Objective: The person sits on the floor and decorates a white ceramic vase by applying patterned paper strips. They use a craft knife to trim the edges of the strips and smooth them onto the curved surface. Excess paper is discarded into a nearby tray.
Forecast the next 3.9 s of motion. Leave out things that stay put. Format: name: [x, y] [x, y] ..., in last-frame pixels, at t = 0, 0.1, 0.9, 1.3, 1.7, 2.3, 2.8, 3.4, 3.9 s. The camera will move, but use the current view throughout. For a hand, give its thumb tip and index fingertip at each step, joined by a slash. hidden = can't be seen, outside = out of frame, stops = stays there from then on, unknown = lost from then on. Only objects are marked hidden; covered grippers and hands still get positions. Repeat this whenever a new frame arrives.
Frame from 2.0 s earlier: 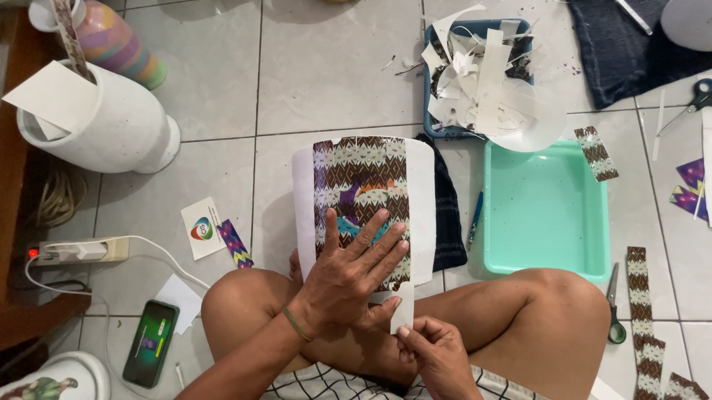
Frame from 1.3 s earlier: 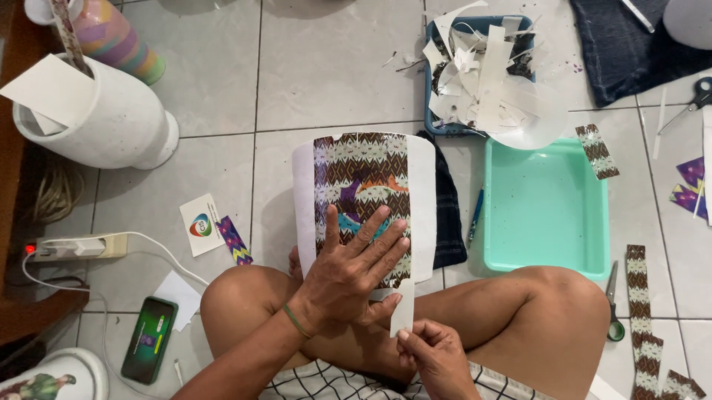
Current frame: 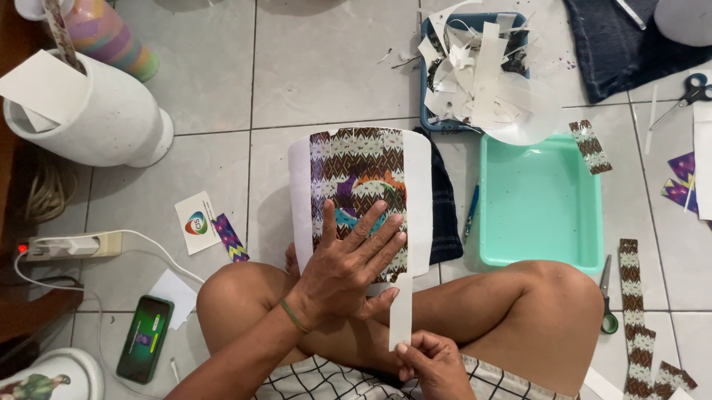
white backing paper strip: [400, 313] [401, 314] [402, 318] [403, 320] [404, 321] [406, 333] [416, 349] [334, 340] [322, 347]
left hand: [398, 287]/[407, 233] [399, 286]/[406, 234] [401, 298]/[407, 238] [400, 305]/[402, 243] [400, 304]/[400, 246] [406, 312]/[394, 304] [407, 316]/[404, 334] [336, 347]/[340, 349] [314, 340]/[317, 343]
right hand: [395, 345]/[400, 355] [396, 346]/[400, 356] [398, 355]/[402, 367] [399, 358]/[403, 368] [400, 363]/[404, 372] [404, 375]/[410, 388] outside outside/[488, 372] outside/[443, 384]

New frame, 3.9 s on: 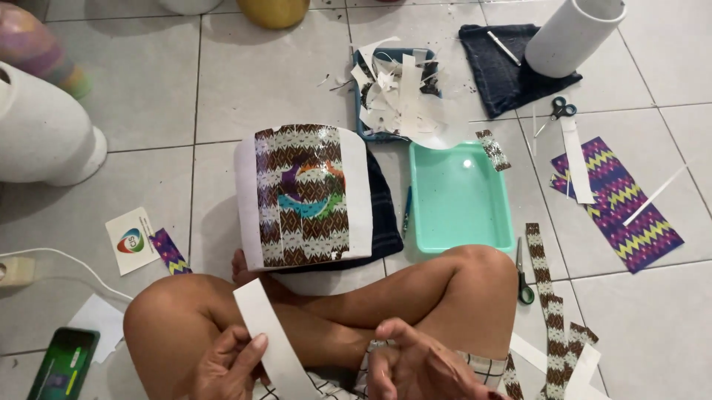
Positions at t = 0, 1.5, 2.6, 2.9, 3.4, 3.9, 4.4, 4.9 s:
white backing paper strip: [270, 342] [235, 367] [181, 364] stops
tiny brown patterned paper scrap: hidden hidden [345, 300] [345, 305] [346, 313] [347, 320] [345, 316] [343, 312]
left hand: [262, 338]/[265, 342] [233, 372]/[235, 371] [345, 306]/[341, 297] [345, 306]/[332, 315] [345, 314]/[329, 326] [349, 317]/[339, 323] [347, 314]/[334, 326] [318, 279]/[341, 315]
right hand: [491, 397]/[382, 332] [349, 264]/[373, 179] [351, 292]/[427, 305] [347, 300]/[406, 285] [342, 310]/[375, 251] [347, 318]/[378, 249] [345, 323]/[378, 247] [372, 274]/[368, 280]

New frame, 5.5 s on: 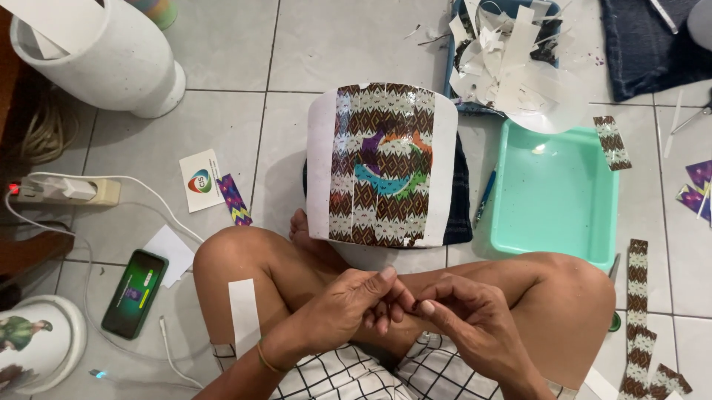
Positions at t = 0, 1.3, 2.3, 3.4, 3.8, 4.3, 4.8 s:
tiny brown patterned paper scrap: [416, 308] [429, 287] [423, 244] [422, 244] [427, 252] [422, 244] [426, 242]
left hand: [392, 268]/[412, 309] [391, 270]/[418, 289] [386, 289]/[406, 303] [396, 305]/[401, 289] [395, 307]/[400, 286] [404, 305]/[401, 274] [402, 305]/[401, 278]
right hand: [421, 304]/[416, 309] [434, 288]/[429, 297] [439, 270]/[429, 248] [432, 278]/[428, 246] [434, 280]/[429, 255] [427, 272]/[424, 247] [423, 268]/[432, 243]

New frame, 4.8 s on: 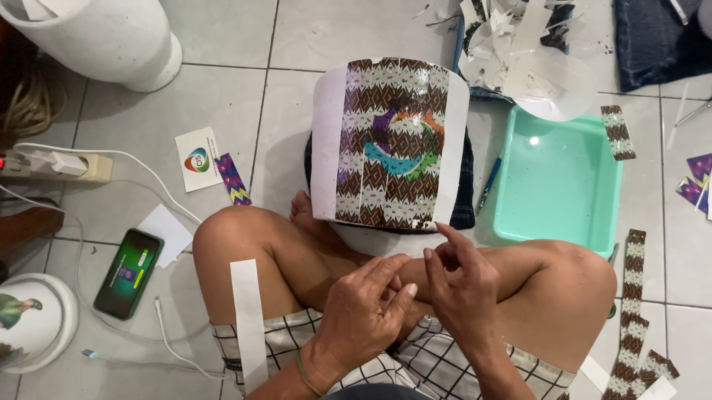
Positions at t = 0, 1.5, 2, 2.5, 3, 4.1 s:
left hand: [410, 286]/[409, 259] [393, 285]/[394, 270] [393, 286]/[393, 270] [415, 289]/[416, 273] [399, 284]/[401, 290] outside
right hand: [429, 250]/[439, 226] [423, 230]/[424, 229] [432, 248]/[428, 241] [433, 303]/[419, 283] [474, 263]/[472, 242] [494, 212]/[490, 200]

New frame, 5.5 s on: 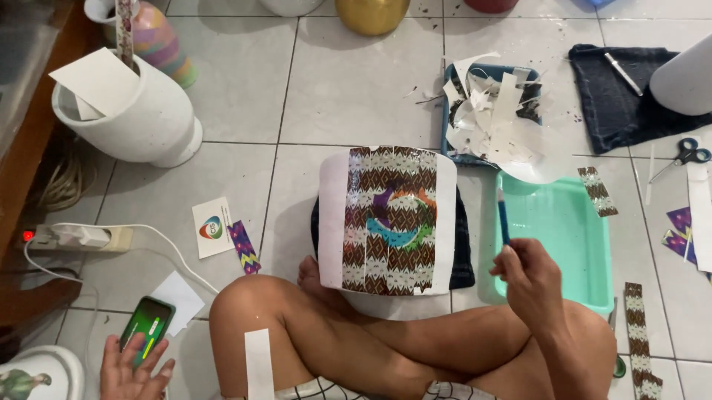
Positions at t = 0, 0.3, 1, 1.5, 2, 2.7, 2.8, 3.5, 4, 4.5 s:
blue craft knife: [504, 224] [534, 272] [486, 333] [511, 327] [489, 293] [486, 293] stops
left hand: [167, 372]/[112, 338] [205, 355]/[209, 349] [473, 365]/[467, 362] [452, 363]/[468, 385] [428, 298]/[344, 258] [427, 286]/[349, 249] stops
right hand: [508, 249]/[502, 255] [557, 288]/[551, 284] [482, 316]/[496, 334] [496, 307]/[473, 301] [467, 291]/[463, 287] [464, 286]/[459, 284] stops

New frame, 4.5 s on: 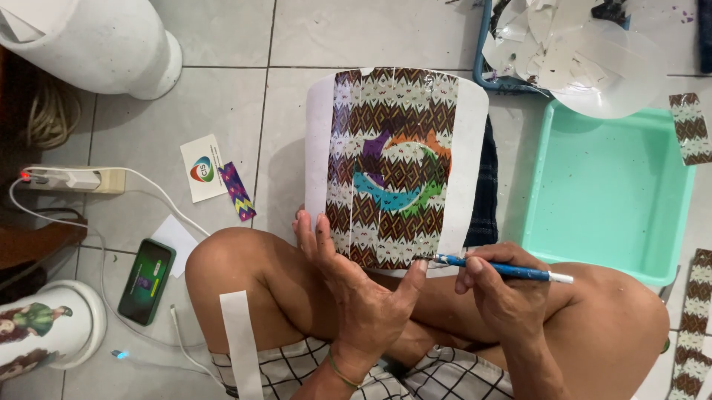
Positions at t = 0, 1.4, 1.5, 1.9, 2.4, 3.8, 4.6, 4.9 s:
right hand: [472, 261]/[468, 259] [490, 263]/[487, 262] [486, 264]/[481, 260] [481, 266]/[476, 263] [474, 264]/[468, 257] stops

